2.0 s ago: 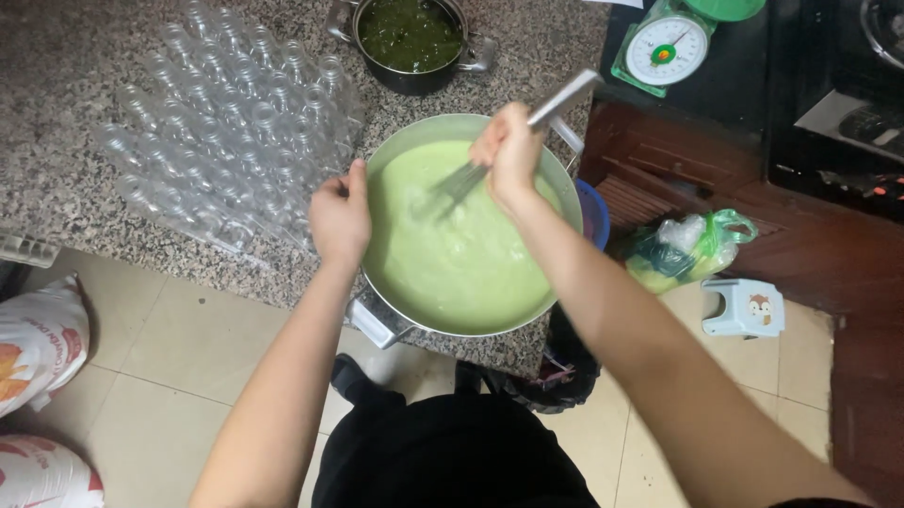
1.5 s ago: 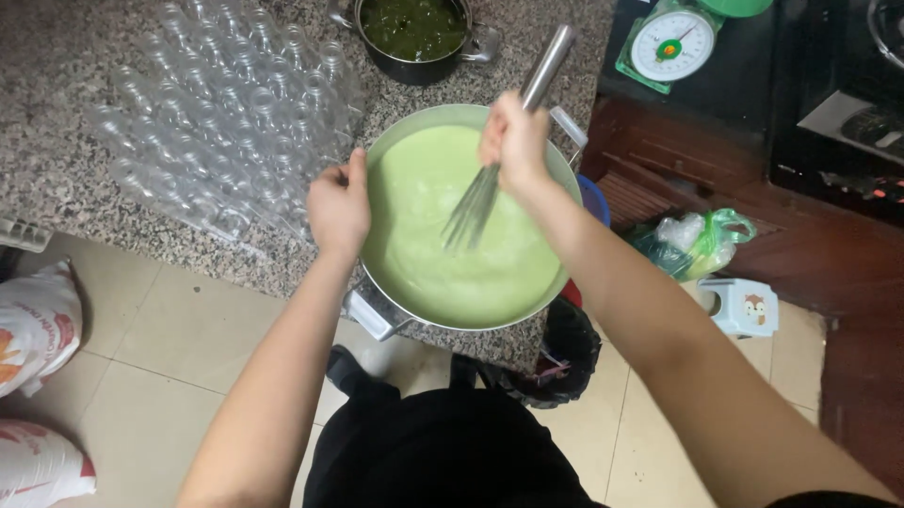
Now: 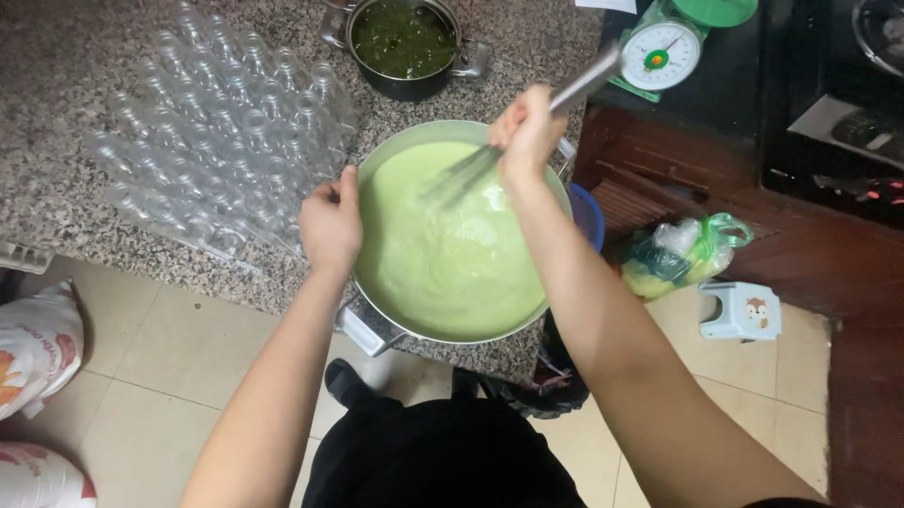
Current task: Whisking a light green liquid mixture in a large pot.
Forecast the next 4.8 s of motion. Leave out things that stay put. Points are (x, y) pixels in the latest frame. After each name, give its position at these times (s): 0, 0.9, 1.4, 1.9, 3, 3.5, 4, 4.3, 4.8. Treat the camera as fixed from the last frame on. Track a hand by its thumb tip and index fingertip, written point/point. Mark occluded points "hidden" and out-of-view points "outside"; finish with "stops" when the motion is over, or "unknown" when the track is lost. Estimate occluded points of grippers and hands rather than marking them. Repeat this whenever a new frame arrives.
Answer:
metal whisk: (523, 127) (510, 131) (497, 158) (494, 179) (539, 211) (582, 176) (601, 145) (596, 135) (568, 133)
right hand: (525, 92)/(525, 114) (497, 100)/(506, 114) (487, 130)/(499, 145) (470, 163)/(489, 179) (519, 194)/(537, 212) (570, 146)/(576, 169) (595, 112)/(600, 138) (582, 105)/(592, 128) (544, 109)/(557, 125)

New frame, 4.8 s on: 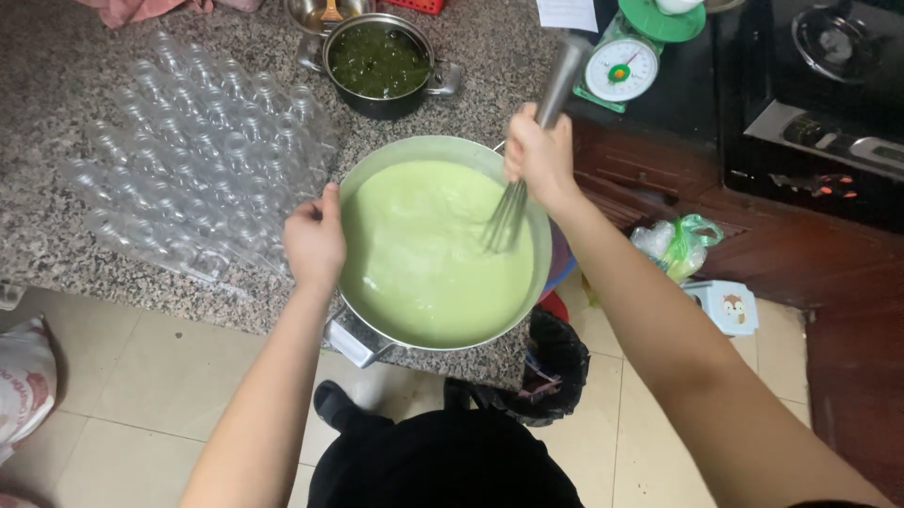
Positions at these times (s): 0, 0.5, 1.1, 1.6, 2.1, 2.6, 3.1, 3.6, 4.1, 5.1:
metal whisk: (537, 144) (558, 142) (539, 136) (528, 160) (526, 172) (527, 183) (544, 166) (490, 194) (493, 176) (477, 173)
right hand: (513, 122)/(526, 137) (550, 112)/(558, 137) (518, 114)/(530, 132) (507, 139)/(522, 158) (502, 154)/(518, 170) (505, 165)/(521, 179) (535, 138)/(539, 158) (468, 173)/(480, 184) (483, 155)/(492, 172) (472, 141)/(474, 161)

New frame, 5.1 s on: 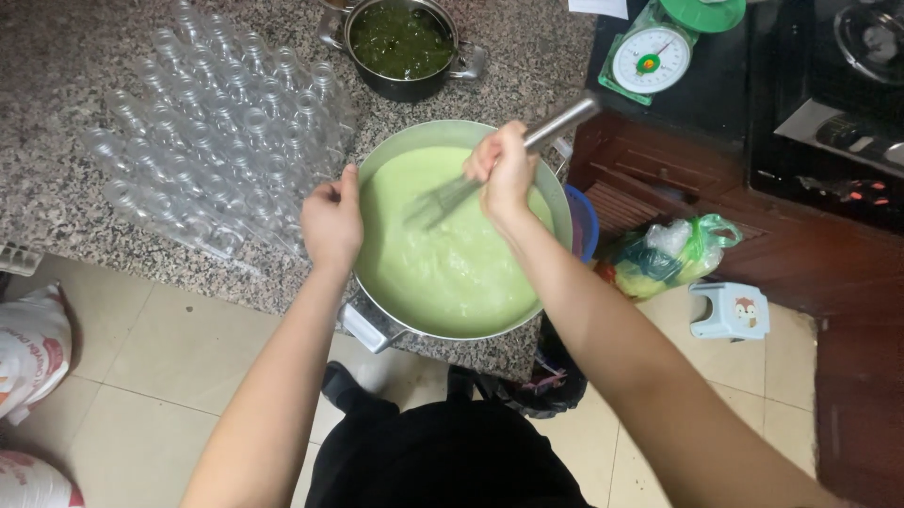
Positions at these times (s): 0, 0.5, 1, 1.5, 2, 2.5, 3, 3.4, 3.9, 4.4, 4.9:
metal whisk: (503, 161) (508, 144) (524, 141) (501, 146) (519, 132) (518, 234) (478, 258) (518, 211) (525, 186) (544, 148) (515, 172)
right hand: (500, 127)/(500, 149) (491, 118)/(502, 133) (526, 104)/(526, 131) (486, 120)/(496, 133) (509, 104)/(518, 123) (492, 252)/(478, 248) (458, 272)/(448, 276) (494, 213)/(487, 217) (497, 206)/(491, 202) (515, 146)/(513, 142) (495, 172)/(489, 165)

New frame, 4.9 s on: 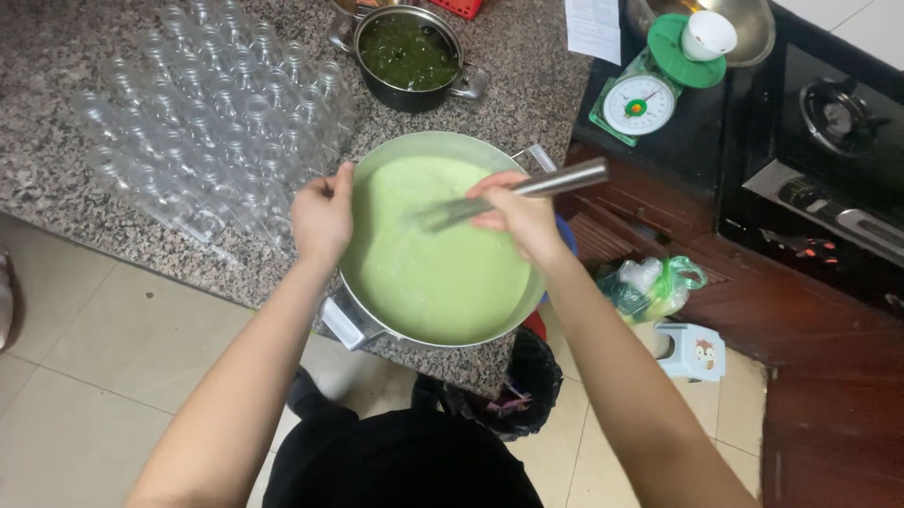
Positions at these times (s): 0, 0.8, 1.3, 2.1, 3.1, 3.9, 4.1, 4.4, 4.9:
metal whisk: (506, 196) (509, 196) (501, 215) (518, 214) (476, 286) (422, 293) (413, 303) (408, 296) (426, 274)
right hand: (487, 194)/(482, 187) (487, 196)/(484, 190) (483, 215)/(474, 208) (499, 214)/(494, 205) (446, 298)/(439, 303) (415, 301)/(402, 304) (412, 313)/(401, 314) (406, 302)/(392, 303) (411, 288)/(397, 287)

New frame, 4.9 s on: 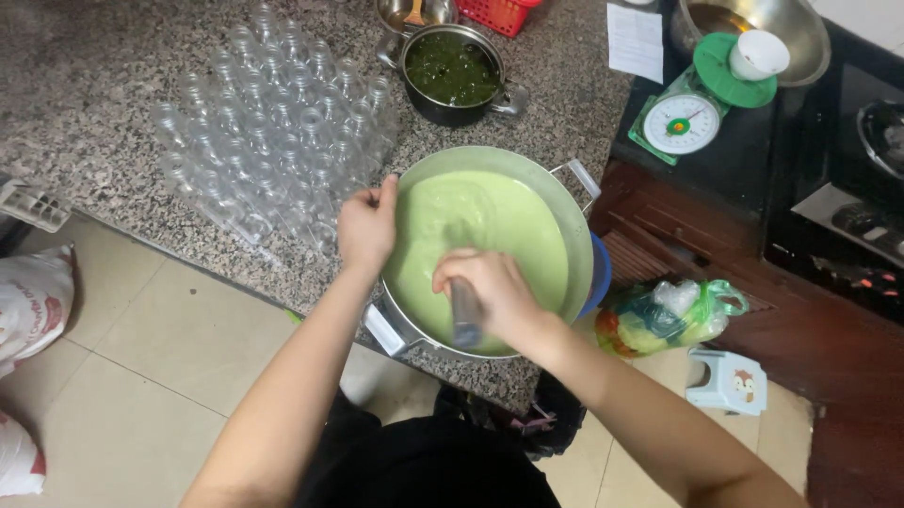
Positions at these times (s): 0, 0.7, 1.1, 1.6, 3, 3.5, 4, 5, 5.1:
metal whisk: (460, 282) (459, 283) (461, 287) (437, 298) (511, 207) (559, 146) (530, 244) (442, 298) (448, 293)
right hand: (445, 296)/(432, 293) (446, 296)/(431, 294) (453, 299)/(441, 295) (427, 309)/(433, 306) (483, 216)/(477, 211) (531, 159)/(529, 147) (504, 260)/(498, 258) (421, 299)/(411, 298) (417, 293)/(412, 289)

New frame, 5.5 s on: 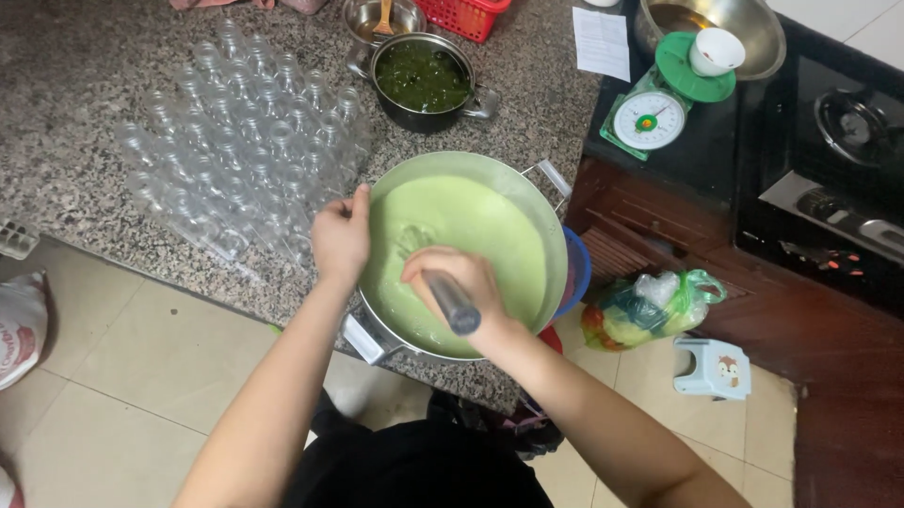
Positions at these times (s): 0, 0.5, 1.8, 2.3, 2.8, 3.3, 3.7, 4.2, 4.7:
metal whisk: (435, 277) (427, 287) (453, 271) (453, 285) (462, 281) (509, 243) (471, 228) (556, 203) (496, 202)
right hand: (410, 277)/(406, 276) (428, 284)/(404, 286) (439, 277)/(432, 265) (435, 291)/(428, 294) (452, 288)/(447, 286) (491, 251)/(484, 249) (443, 236)/(437, 230) (530, 193)/(531, 187) (469, 206)/(464, 202)

